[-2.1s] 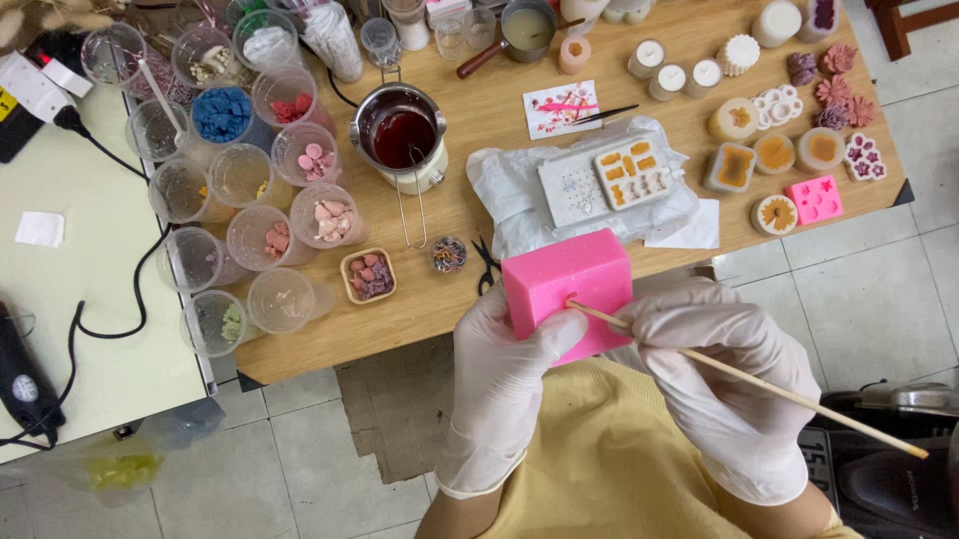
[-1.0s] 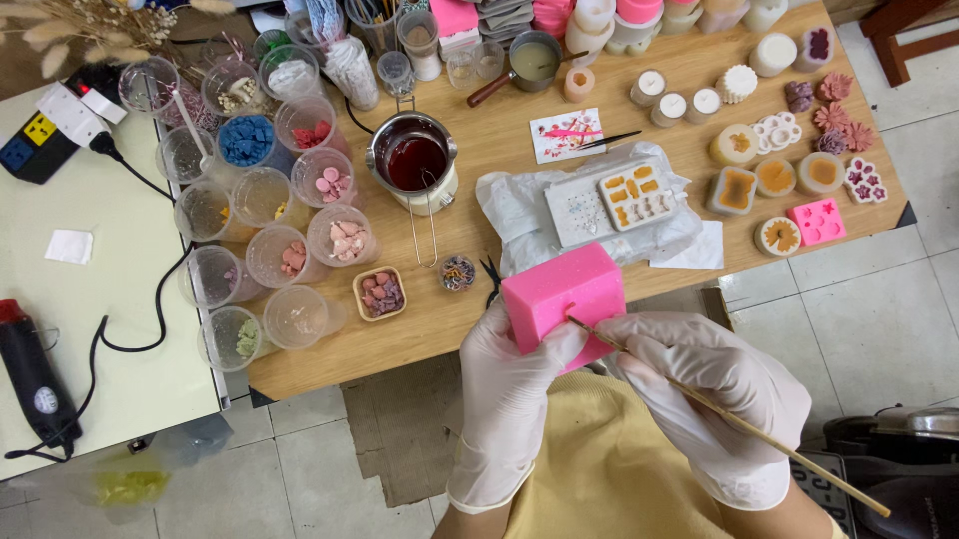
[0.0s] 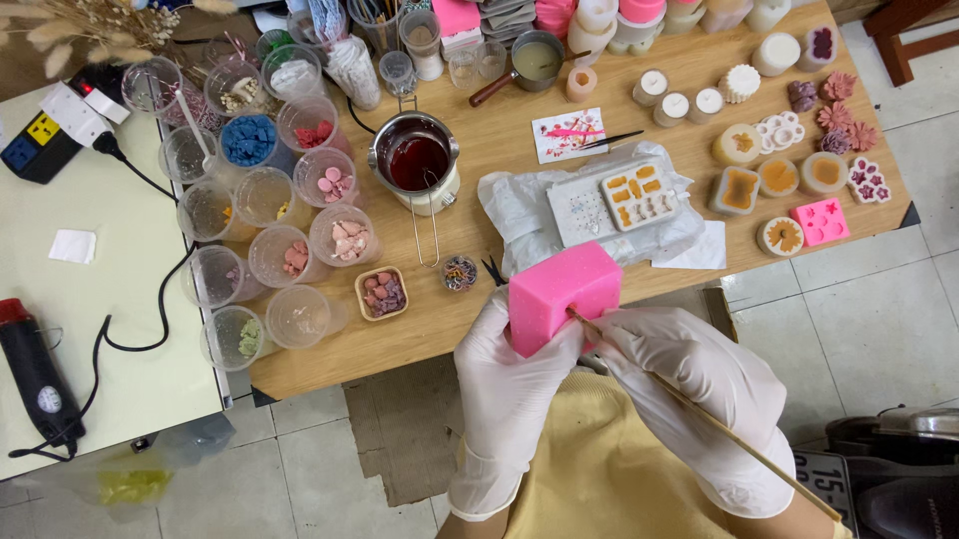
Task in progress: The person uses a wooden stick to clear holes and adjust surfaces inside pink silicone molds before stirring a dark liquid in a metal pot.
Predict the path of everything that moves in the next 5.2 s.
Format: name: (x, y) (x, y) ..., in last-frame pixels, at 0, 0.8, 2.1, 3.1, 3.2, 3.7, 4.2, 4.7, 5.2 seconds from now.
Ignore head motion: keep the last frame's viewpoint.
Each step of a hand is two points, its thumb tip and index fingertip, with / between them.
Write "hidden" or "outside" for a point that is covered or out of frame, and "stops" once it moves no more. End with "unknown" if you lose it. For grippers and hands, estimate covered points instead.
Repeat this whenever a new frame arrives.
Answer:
pink four-cavity silicone mold: (563, 295) (567, 296) (581, 297) (589, 274) (612, 272) (604, 280) (587, 277) (582, 282) (590, 285)
long thin wooden stick: (706, 415) (718, 389) (724, 344) (687, 300) (693, 297) (734, 279) (695, 315) (693, 296) (697, 315)
left hand: (577, 324)/(563, 292) (585, 329)/(565, 290) (603, 332)/(580, 282) (626, 330)/(570, 269) (639, 338)/(563, 263) (619, 302)/(591, 253) (611, 300)/(576, 255) (605, 306)/(573, 258) (613, 313)/(585, 261)
right hand: (594, 351)/(630, 348) (606, 349)/(617, 326) (627, 331)/(631, 333) (642, 286)/(631, 260) (680, 263)/(631, 244) (758, 260)/(694, 200) (662, 279)/(664, 296) (662, 264)/(649, 286) (660, 272)/(656, 298)

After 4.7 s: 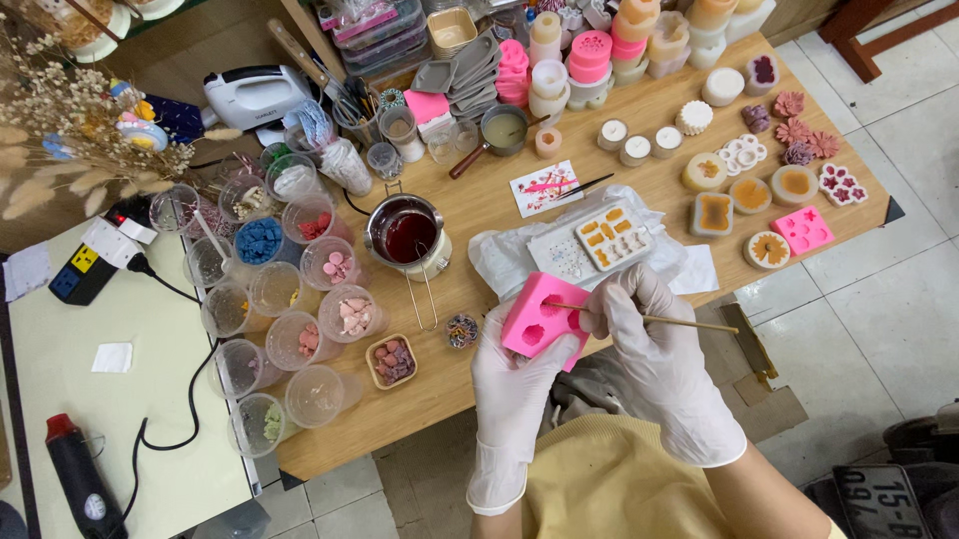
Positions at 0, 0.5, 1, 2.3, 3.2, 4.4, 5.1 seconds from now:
pink four-cavity silicone mold: (545, 319) (554, 321) (550, 322) (553, 317) (577, 365) (544, 324) (559, 327)
long thin wooden stick: (643, 317) (646, 335) (656, 334) (661, 333) (697, 356) (693, 360) (631, 334)
left hand: (569, 338)/(536, 298) (577, 343)/(546, 300) (567, 343)/(540, 297) (561, 343)/(530, 294) (588, 398)/(533, 380) (568, 344)/(519, 317) (592, 355)/(548, 323)
right hand: (609, 293)/(603, 314) (605, 300)/(608, 324) (628, 306)/(629, 334) (582, 320)/(640, 327) (605, 361)/(672, 358) (605, 326)/(671, 350) (581, 334)/(603, 324)

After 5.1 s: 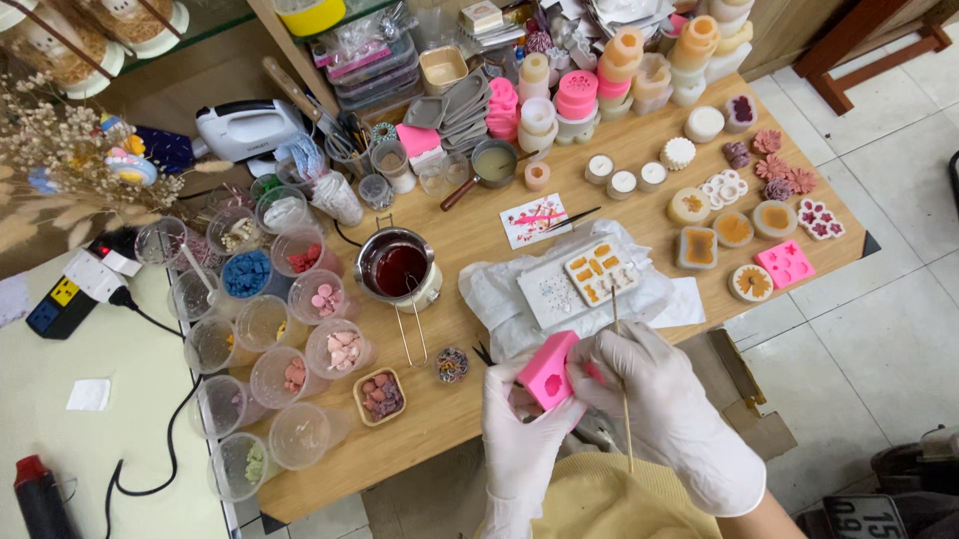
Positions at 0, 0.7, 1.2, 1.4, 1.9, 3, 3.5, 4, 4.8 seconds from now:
pink four-cavity silicone mold: (550, 370) (529, 306) (528, 299) (529, 297) stops
long thin wooden stick: (622, 379) (662, 229) (548, 203) (533, 207) (544, 190) (522, 192) (580, 276) (637, 348) (632, 390)
short reddish wick piece: hidden hidden hidden hidden hidden hidden (530, 286) (566, 337) (580, 375)
left hand: (583, 396)/(538, 362) (530, 319)/(516, 305) (533, 321)/(505, 306) (529, 320)/(497, 306) (513, 323)/(485, 305) (482, 322)/(466, 303) (527, 300)/(531, 292) (553, 342)/(561, 337) (569, 374)/(577, 386)
right hand: (572, 378)/(594, 369) (618, 227)/(658, 228) (538, 206)/(540, 198) (531, 216)/(529, 207) (537, 196)/(539, 186) (515, 203)/(519, 190) (535, 291)/(571, 282) (575, 359)/(632, 359) (592, 393)/(606, 381)

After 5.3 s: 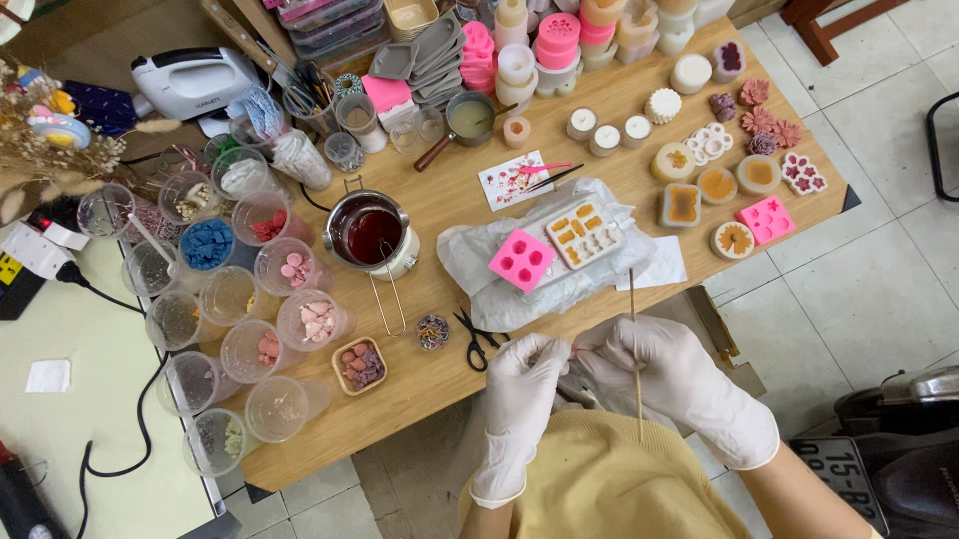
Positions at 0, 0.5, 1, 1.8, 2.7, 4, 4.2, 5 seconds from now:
long thin wooden stick: (635, 356) (623, 371) (636, 353) (639, 370) (635, 352) (603, 367) (602, 367) (643, 336)
short reddish wick piece: (574, 353) (559, 351) (569, 352) (568, 357) (565, 338) hidden hidden (588, 316)
left hand: (563, 344)/(567, 357) (551, 344)/(560, 352) (557, 344)/(561, 360) (560, 348)/(565, 360) (553, 337)/(549, 341) (544, 342)/(534, 351) (544, 342)/(536, 350) (556, 301)/(531, 265)
right hand: (585, 361)/(627, 358) (598, 379)/(596, 361) (590, 371)/(644, 359) (600, 373)/(625, 370) (579, 343)/(622, 359) (561, 366)/(561, 341) (564, 360)/(563, 341) (602, 330)/(609, 316)

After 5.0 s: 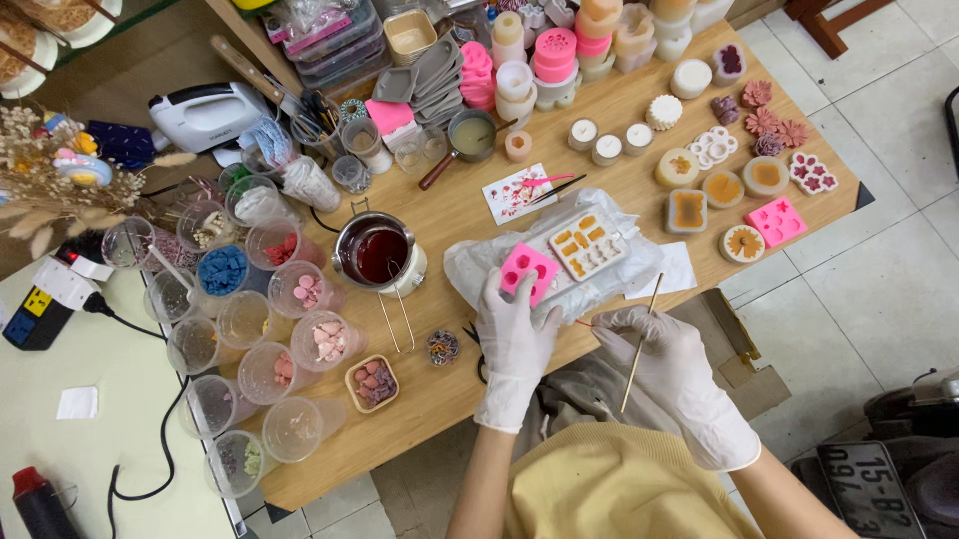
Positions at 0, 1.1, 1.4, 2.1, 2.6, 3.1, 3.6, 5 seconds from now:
pink four-cavity silicone mold: (529, 273) (503, 320) (510, 332) (511, 325) (502, 336) (525, 344) (541, 376) (529, 374)
long thin wooden stick: (641, 343) (613, 389) (620, 402) (607, 399) (616, 415) (625, 384) (653, 381) (729, 443)
left hand: (555, 310)/(528, 277) (492, 361)/(514, 289) (492, 357)/(521, 288) (520, 362)/(537, 295) (510, 360)/(508, 305) (556, 367)/(535, 328) (535, 393)/(552, 335) (545, 411)/(539, 357)
right hand: (601, 337)/(607, 323) (534, 362)/(547, 344) (536, 367)/(570, 376) (527, 373)/(537, 353) (535, 408)/(543, 363) (549, 390)/(545, 354) (571, 388)/(578, 371) (626, 432)/(623, 420)

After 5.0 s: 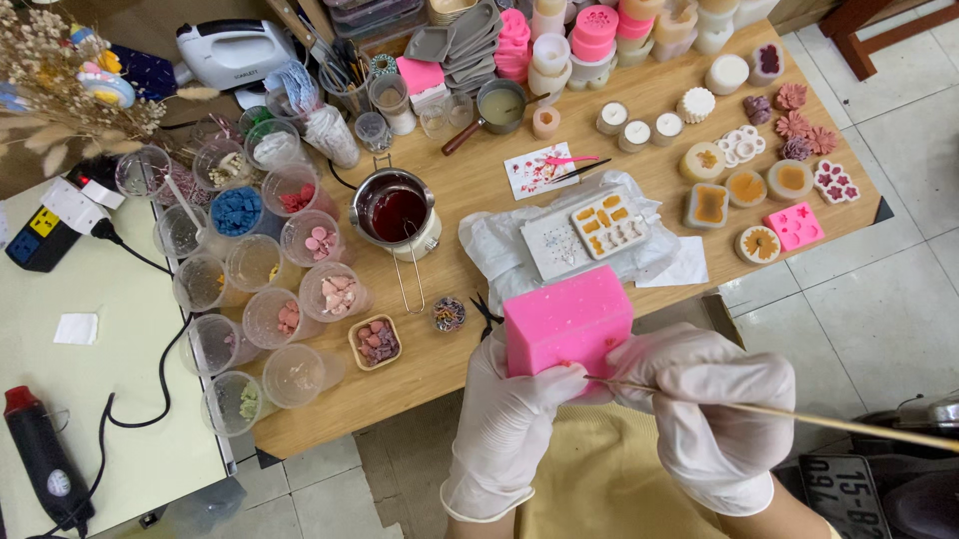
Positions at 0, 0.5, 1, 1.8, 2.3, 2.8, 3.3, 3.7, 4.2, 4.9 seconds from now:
pink four-cavity silicone mold: (569, 328) (564, 338) (561, 317) (550, 310) (548, 309) (550, 310) (547, 309) (562, 306) (582, 330) (577, 328)
long thin wooden stick: (772, 412) (703, 464) (696, 447) (682, 435) (695, 418) (692, 359) (690, 330) (734, 326) (780, 286) (849, 325)
left hand: (574, 373)/(571, 322) (572, 390)/(554, 338) (581, 353)/(571, 320) (576, 343)/(541, 283) (574, 342)/(537, 281) (577, 333)/(550, 284) (568, 332)/(545, 286) (540, 323)/(544, 277) (588, 375)/(585, 283) (598, 368)/(543, 272)
right hand: (663, 395)/(660, 383) (634, 432)/(644, 440) (617, 397)/(616, 394) (602, 363)/(600, 373) (590, 357)/(601, 351) (586, 342)/(590, 332) (607, 334)/(592, 317) (664, 319)/(628, 298) (768, 290)/(697, 280) (827, 329)/(738, 321)

